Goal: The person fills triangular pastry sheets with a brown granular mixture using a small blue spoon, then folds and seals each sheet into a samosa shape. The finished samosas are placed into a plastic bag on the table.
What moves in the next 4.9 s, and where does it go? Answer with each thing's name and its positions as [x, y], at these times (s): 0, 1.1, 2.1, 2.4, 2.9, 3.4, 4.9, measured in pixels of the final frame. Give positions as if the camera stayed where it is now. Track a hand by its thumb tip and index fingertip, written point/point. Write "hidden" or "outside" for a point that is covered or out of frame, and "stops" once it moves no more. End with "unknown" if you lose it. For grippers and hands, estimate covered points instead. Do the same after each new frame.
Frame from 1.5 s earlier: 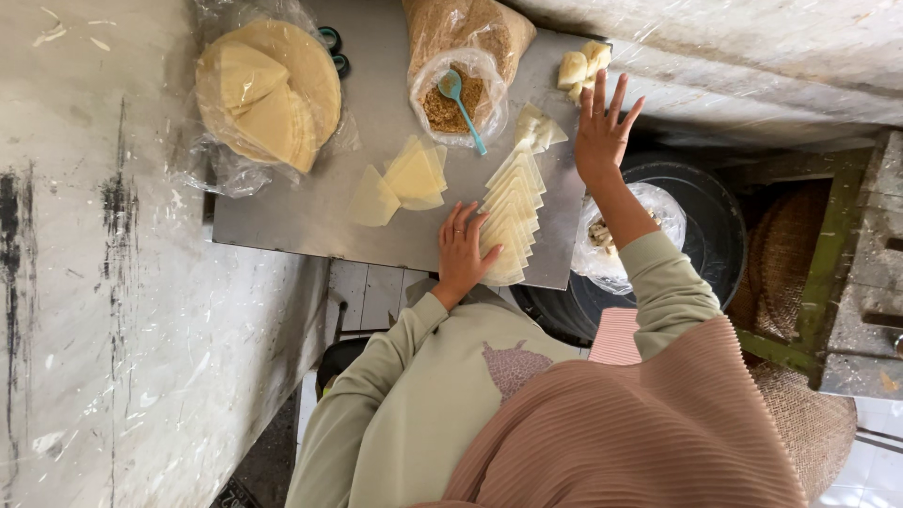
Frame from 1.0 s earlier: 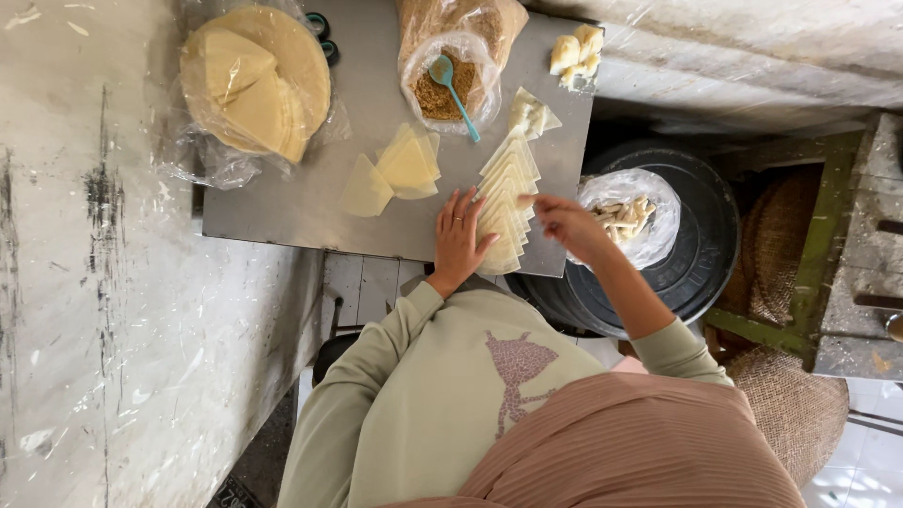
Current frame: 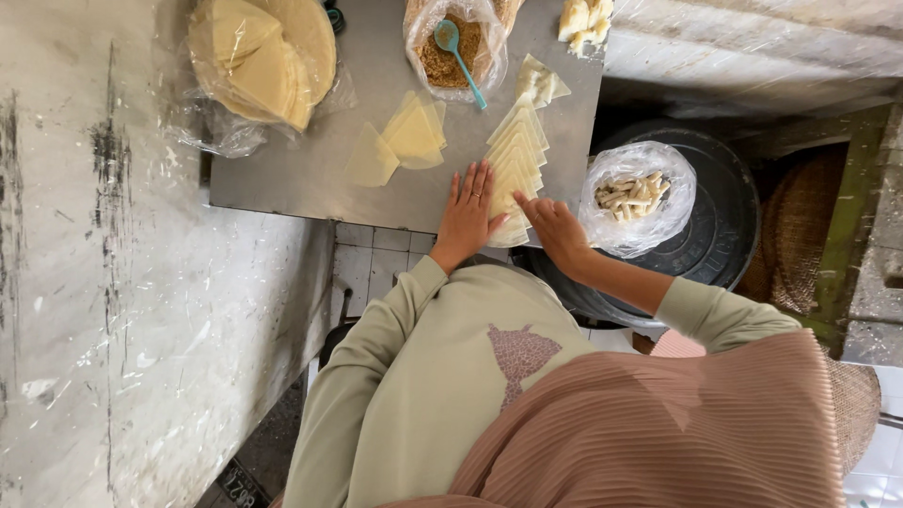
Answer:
left hand: [507, 214]/[488, 170] [508, 216]/[490, 170] [510, 216]/[492, 169] [510, 215]/[492, 167] [512, 217]/[492, 168] [511, 219]/[491, 169] [504, 166]/[503, 129]
right hand: [552, 225]/[520, 195] [538, 187]/[500, 184] [556, 156]/[513, 143] [560, 155]/[521, 133] [554, 197]/[514, 176] [550, 214]/[508, 197] [572, 144]/[521, 141]

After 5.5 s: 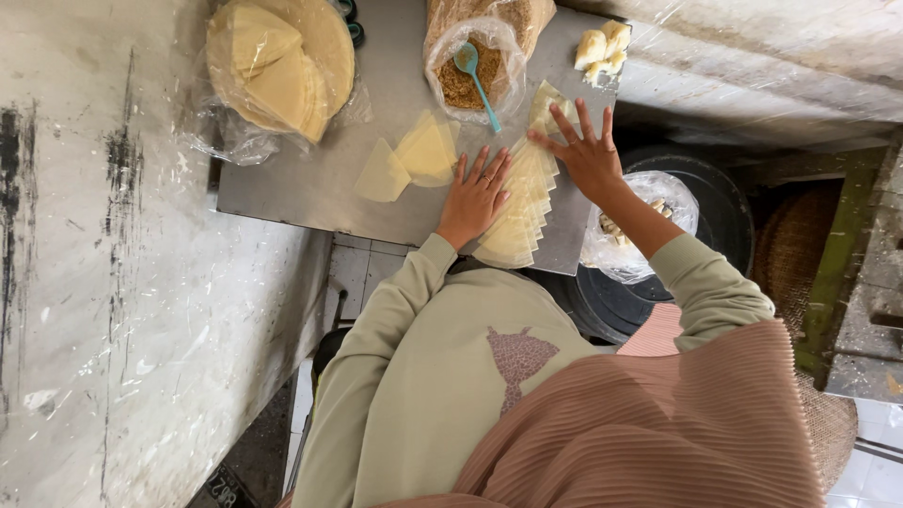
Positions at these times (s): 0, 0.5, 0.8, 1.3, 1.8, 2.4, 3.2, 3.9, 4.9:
right hand: [575, 146]/[530, 131] [583, 162]/[544, 138] [578, 153]/[535, 124] [623, 130]/[607, 97] [614, 127]/[596, 82] [581, 153]/[541, 130] [573, 150]/[543, 116] [567, 173]/[552, 136] [557, 204]/[534, 165]

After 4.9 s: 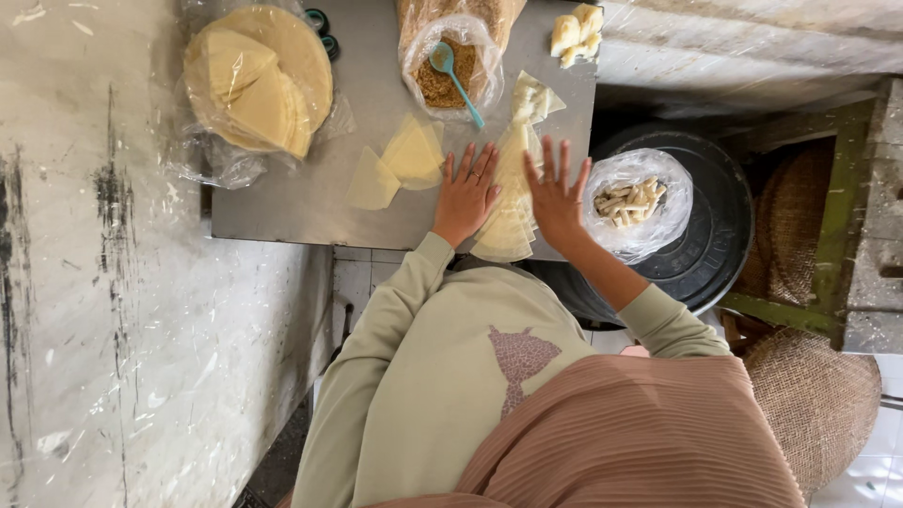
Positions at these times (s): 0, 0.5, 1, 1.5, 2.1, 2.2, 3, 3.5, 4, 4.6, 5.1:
small blue spoon: [456, 82] [456, 82] [456, 82] [456, 82] [456, 82] [456, 82] [456, 82] [456, 82] [456, 82] [438, 72] [444, 85]
triangular pastry sheet: [502, 241] [502, 241] [502, 241] [502, 241] [502, 241] [502, 241] [501, 237] [548, 213] [555, 138] [429, 163] [429, 163]
left hand: [499, 186]/[495, 150] [496, 186]/[493, 149] [500, 206]/[494, 163] [492, 219]/[496, 184] [490, 220]/[492, 185] [490, 220]/[492, 185] [487, 217]/[488, 183] [440, 177]/[425, 151] [365, 129]/[355, 121] [419, 181]/[404, 176] [411, 176]/[403, 171]
right hand: [554, 188]/[526, 153] [535, 212]/[513, 179] [541, 230]/[516, 190] [540, 245]/[515, 211] [562, 253]/[515, 240] [575, 254]/[528, 245] [503, 271]/[496, 251] [571, 218]/[584, 201] [549, 165]/[569, 149] [455, 110]/[464, 92] [468, 114]/[486, 101]

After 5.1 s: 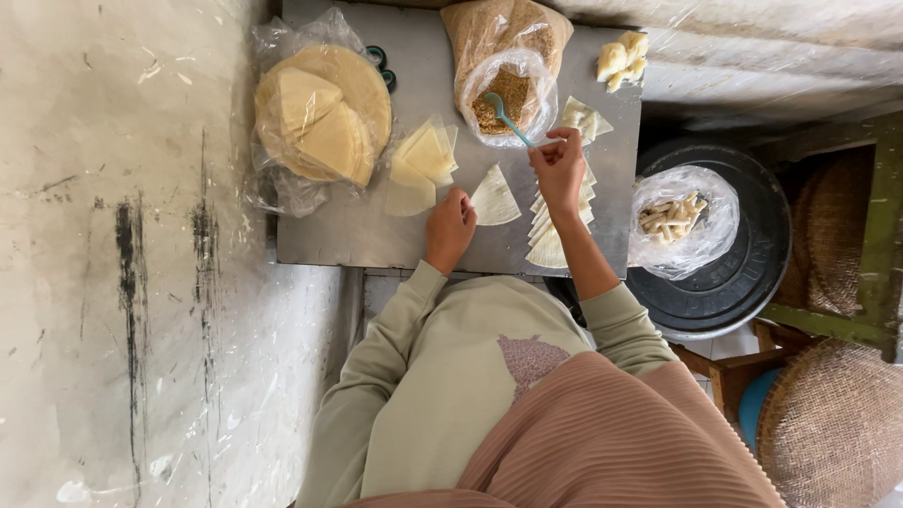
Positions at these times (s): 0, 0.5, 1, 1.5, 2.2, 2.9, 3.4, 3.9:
small blue spoon: [509, 123] [532, 137] [512, 207] [518, 213] [534, 150] [506, 96] stops
triangular pastry sheet: [494, 199] [491, 192] [490, 193] [490, 190] [492, 186] [493, 176] stops
left hand: [473, 208]/[466, 203] [477, 209]/[464, 191] [489, 216]/[466, 187] [493, 216]/[465, 185] [485, 213]/[468, 182] [475, 209]/[478, 196] [479, 191]/[477, 187] [479, 198]/[479, 191]
right hand: [532, 149]/[550, 137] [561, 165]/[575, 154] [543, 227]/[557, 213] [553, 231]/[564, 220] [558, 179]/[573, 168] [504, 196]/[518, 180] [491, 198]/[497, 174] [499, 207]/[496, 193]

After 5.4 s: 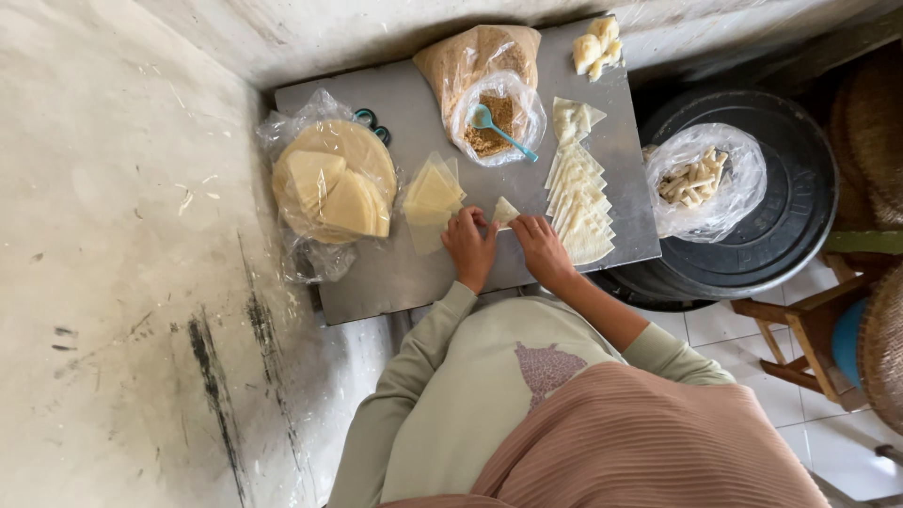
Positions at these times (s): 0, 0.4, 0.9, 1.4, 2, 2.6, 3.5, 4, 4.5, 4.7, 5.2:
triangular pastry sheet: [504, 216] [497, 190] [646, 165] hidden hidden hidden hidden hidden hidden hidden hidden
triangular pastry sheet: [590, 246] [590, 246] [590, 246] [593, 233] [680, 162] [522, 203] stops
clear plastic bag of rolled pastries: [703, 181] [703, 181] [703, 181] [703, 181] [703, 181] [703, 181] [711, 194] [684, 200] stops
left hand: [495, 222]/[480, 210] [483, 218]/[472, 205] [521, 228]/[513, 214] [559, 233]/[545, 216] [554, 232]/[542, 217] [508, 204]/[498, 201] [505, 199]/[502, 200] stops
right hand: [522, 242]/[511, 222] [519, 194]/[505, 158] [641, 188]/[653, 184] [583, 263]/[580, 251] [689, 168]/[688, 168] [568, 192]/[563, 183] [703, 187]/[697, 145] [647, 215]/[659, 178] [694, 206]/[690, 197] [712, 191]/[714, 180] [629, 203]/[632, 198]

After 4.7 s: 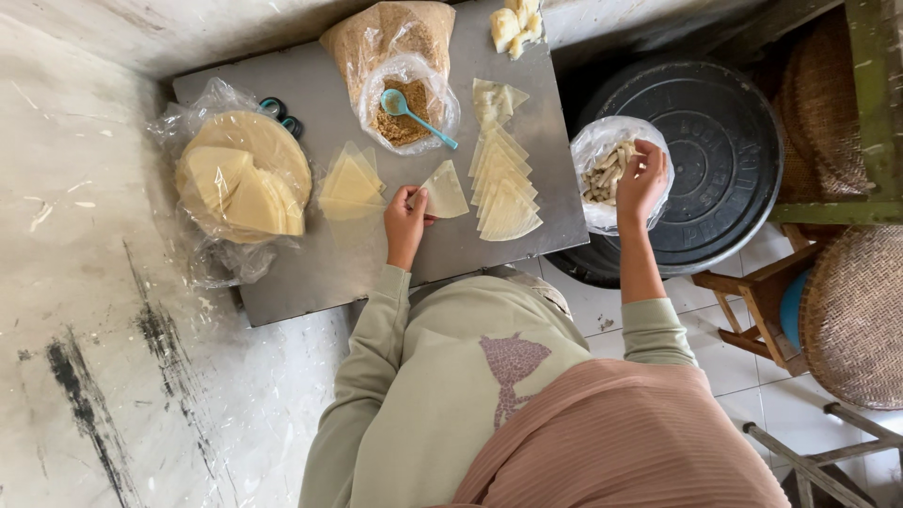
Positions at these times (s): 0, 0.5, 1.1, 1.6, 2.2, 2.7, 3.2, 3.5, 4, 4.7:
small blue spoon: [418, 120] [418, 120] [420, 117] [412, 116] [425, 126] [447, 185] [441, 201] [443, 198] [417, 114] [417, 116]
triangular pastry sheet: [446, 193] [443, 192] [436, 201] [438, 162] [424, 192] [424, 196] [420, 191] [419, 192] [428, 188] [423, 184]
left hand: [425, 189]/[426, 193] [426, 190]/[427, 193] [418, 210]/[412, 213] [415, 168]/[413, 173] [409, 204]/[403, 209] [423, 210]/[396, 198] [427, 212]/[395, 200] [426, 212]/[395, 201] [416, 181]/[390, 184] [422, 211]/[402, 192]
right hand: [637, 158]/[637, 146] [547, 183]/[549, 178] [442, 143]/[450, 126] [452, 146]/[445, 139] [452, 144]/[448, 138] [476, 199]/[472, 192] [481, 211]/[472, 205] [483, 209]/[474, 204] [436, 130]/[433, 113] [438, 196]/[444, 184]

